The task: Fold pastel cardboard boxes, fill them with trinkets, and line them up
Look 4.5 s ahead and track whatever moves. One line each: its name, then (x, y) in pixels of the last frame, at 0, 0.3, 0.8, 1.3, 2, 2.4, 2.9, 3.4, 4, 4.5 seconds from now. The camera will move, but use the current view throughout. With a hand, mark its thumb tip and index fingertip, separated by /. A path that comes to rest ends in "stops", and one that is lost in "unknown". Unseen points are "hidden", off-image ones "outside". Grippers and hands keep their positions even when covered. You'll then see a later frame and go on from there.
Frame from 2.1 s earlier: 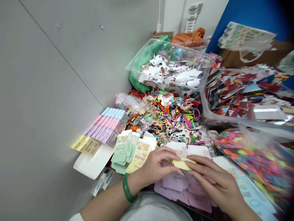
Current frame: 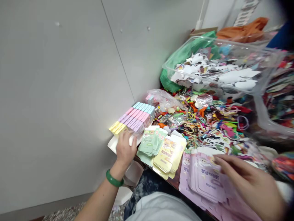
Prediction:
yellow cardboard box: (166, 153) (166, 153) (168, 153) (169, 153) (178, 149) (209, 166) (235, 171) (224, 173) (223, 173) (219, 173)
left hand: (136, 137)/(134, 133) (166, 152)/(163, 145) (166, 152)/(163, 143) (167, 153)/(163, 142) (166, 143)/(164, 136) (214, 180)/(228, 175) (256, 185)/(243, 168) (230, 156)/(211, 142) (233, 173)/(230, 169) (235, 181)/(229, 176)
right hand: (208, 158)/(205, 157) (183, 150)/(184, 155) (179, 149)/(183, 156) (180, 150)/(181, 158) (186, 150)/(188, 156) (224, 168)/(225, 177) (259, 166)/(252, 152) (241, 156)/(231, 149) (239, 160)/(236, 148) (237, 160)/(228, 157)

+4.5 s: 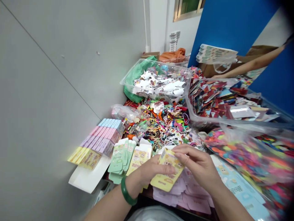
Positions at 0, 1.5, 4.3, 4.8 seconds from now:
yellow cardboard box: (168, 170) (158, 153) hidden (155, 149)
left hand: (177, 172)/(178, 168) (158, 157)/(156, 147) unknown
right hand: (175, 154)/(171, 153) (245, 111)/(251, 110) unknown

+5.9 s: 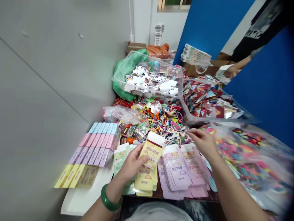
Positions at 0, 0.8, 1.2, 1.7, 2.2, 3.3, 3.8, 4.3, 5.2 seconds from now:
yellow cardboard box: (152, 152) (160, 153) (172, 157) (162, 155) (166, 153) (177, 155) (179, 152) (174, 151) (162, 150)
dark red mini booklet: (155, 143) (162, 145) (174, 149) (164, 147) (168, 145) hidden hidden (179, 150) (163, 143)
small orange trinket: hidden hidden hidden hidden hidden (248, 131) (183, 141) hidden hidden
left hand: (151, 156)/(150, 144) (162, 157)/(156, 145) (173, 162)/(168, 147) (166, 158)/(156, 147) (170, 155)/(159, 145) (180, 159)/(172, 147) (183, 157)/(177, 146) (174, 160)/(172, 151) (163, 156)/(159, 149)
right hand: (188, 133)/(186, 133) (188, 129)/(187, 133) (186, 147)/(184, 150) (237, 130)/(232, 130) (246, 133)/(246, 135) (250, 130)/(247, 131) (186, 141)/(179, 140) (180, 129)/(177, 131) (169, 118)/(170, 120)

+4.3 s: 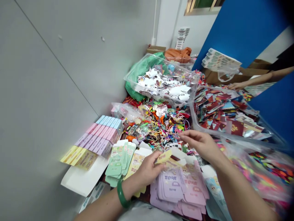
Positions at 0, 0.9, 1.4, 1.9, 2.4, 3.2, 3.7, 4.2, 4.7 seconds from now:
yellow cardboard box: (169, 158) (156, 154) (156, 155) (156, 155) (157, 157) (156, 155) (154, 154) (155, 155) (159, 155)
dark red mini booklet: (175, 158) (159, 147) (159, 147) (159, 148) (159, 149) (158, 148) (156, 146) (157, 147) (162, 148)
long orange plastic toy: hidden (167, 132) (167, 132) (167, 132) (167, 132) (167, 132) (167, 132) (168, 134) (188, 142)
left hand: (167, 167)/(167, 158) (156, 160)/(155, 152) (156, 161)/(155, 152) (157, 162)/(155, 152) (157, 163)/(155, 153) (155, 161)/(154, 153) (154, 159)/(153, 151) (155, 161)/(153, 153) (159, 161)/(157, 154)
right hand: (179, 136)/(177, 138) (173, 123)/(174, 126) (175, 121)/(177, 124) (175, 121)/(176, 123) (173, 125)/(174, 124) (176, 120)/(175, 120) (182, 117)/(181, 112) (170, 135)/(168, 134) (186, 130)/(185, 129)

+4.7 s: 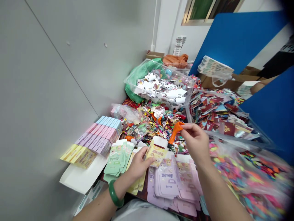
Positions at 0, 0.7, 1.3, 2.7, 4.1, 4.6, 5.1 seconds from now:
yellow cardboard box: (156, 153) (165, 155) (174, 165) (177, 168) (87, 159) (90, 161) (90, 161)
yellow cardboard box: (133, 161) (133, 161) (133, 161) (133, 161) (133, 161) (133, 161) (140, 164)
long orange plastic toy: (176, 131) (177, 157) (177, 168) hidden hidden hidden hidden
left hand: (156, 159)/(154, 152) (168, 162)/(168, 157) (171, 169)/(172, 161) (175, 168)/(175, 167) (83, 164)/(84, 161) (120, 164)/(119, 159) (138, 169)/(138, 160)
right hand: (180, 129)/(180, 128) (172, 160)/(169, 159) (185, 163)/(182, 162) (181, 169)/(179, 170) unknown

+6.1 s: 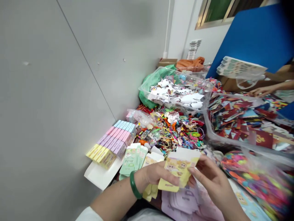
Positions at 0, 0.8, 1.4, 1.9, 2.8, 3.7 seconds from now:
yellow cardboard box: (178, 169) (183, 176) (185, 178) (184, 182) (183, 191) (170, 158)
left hand: (179, 187)/(191, 178) (184, 160)/(178, 153) (193, 182)/(191, 168) (196, 194)/(194, 184) (180, 178)/(181, 164) (171, 161)/(170, 150)
right hand: (192, 168)/(191, 162) (191, 161)/(187, 157) (193, 162)/(190, 152) (192, 167)/(188, 166) (185, 167)/(184, 174) (205, 140)/(204, 143)

